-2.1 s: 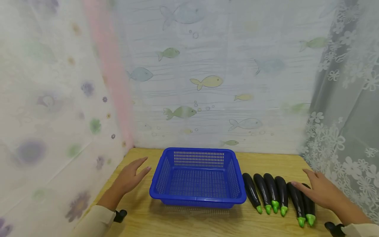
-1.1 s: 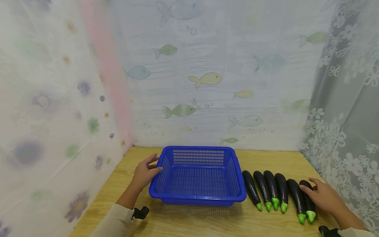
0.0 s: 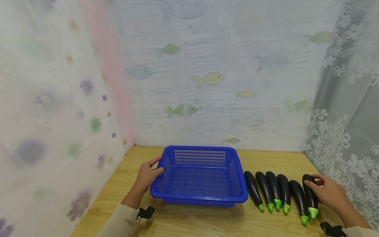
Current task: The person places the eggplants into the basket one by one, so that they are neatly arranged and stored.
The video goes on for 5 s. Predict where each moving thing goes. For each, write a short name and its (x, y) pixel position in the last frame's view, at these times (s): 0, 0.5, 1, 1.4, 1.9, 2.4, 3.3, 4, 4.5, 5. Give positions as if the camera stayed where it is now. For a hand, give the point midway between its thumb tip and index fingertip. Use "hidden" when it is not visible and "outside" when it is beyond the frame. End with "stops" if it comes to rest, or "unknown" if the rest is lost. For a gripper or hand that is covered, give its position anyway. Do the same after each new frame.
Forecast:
dark purple eggplant with green stem: (310, 196) (297, 186) (283, 177) (271, 170) (254, 164) (232, 162) (201, 163) (191, 170) (182, 176) (181, 178)
right hand: (306, 178) (293, 168) (280, 160) (268, 154) (252, 147) (228, 145) (200, 153) (190, 159) (183, 166) (182, 170)

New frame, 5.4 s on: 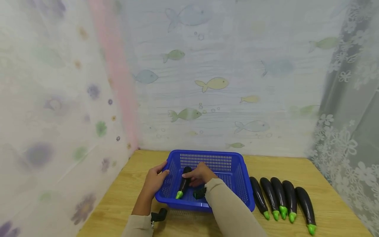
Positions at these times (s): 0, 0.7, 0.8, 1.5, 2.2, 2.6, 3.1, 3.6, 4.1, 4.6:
right hand: (186, 176) (182, 176) (182, 176) (181, 176) (186, 170) (193, 167) (199, 167) (209, 166) (229, 166) (255, 170)

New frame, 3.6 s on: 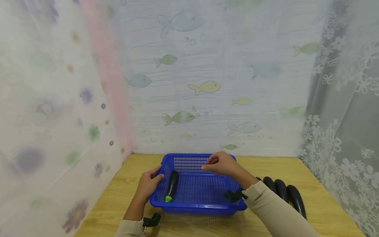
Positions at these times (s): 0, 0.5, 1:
right hand: (203, 167) (223, 167) (248, 170)

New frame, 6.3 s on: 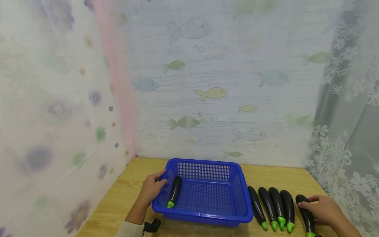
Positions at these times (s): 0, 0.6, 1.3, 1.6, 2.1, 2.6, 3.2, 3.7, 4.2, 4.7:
dark purple eggplant with green stem: (307, 215) (300, 206) (285, 195) (277, 192) (262, 188) (252, 185) (234, 182) (215, 179) (208, 183) (204, 186)
right hand: (301, 203) (295, 192) (281, 180) (274, 176) (259, 172) (249, 169) (231, 167) (214, 166) (206, 171) (201, 176)

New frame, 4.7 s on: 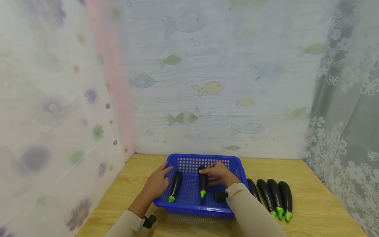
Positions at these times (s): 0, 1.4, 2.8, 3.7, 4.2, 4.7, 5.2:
dark purple eggplant with green stem: (204, 181) (189, 186) (185, 185) stops
right hand: (201, 171) (190, 176) (189, 177) (190, 167) (198, 165) (207, 164) (219, 162)

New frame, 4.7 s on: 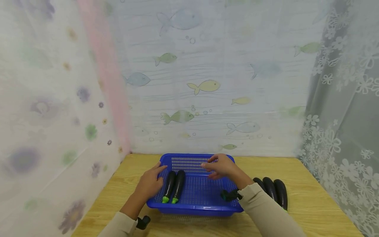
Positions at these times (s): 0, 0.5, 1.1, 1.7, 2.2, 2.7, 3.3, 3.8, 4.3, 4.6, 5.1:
right hand: (204, 163) (216, 161) (229, 162) (245, 167) (260, 172) (272, 175) (278, 179) (280, 181) stops

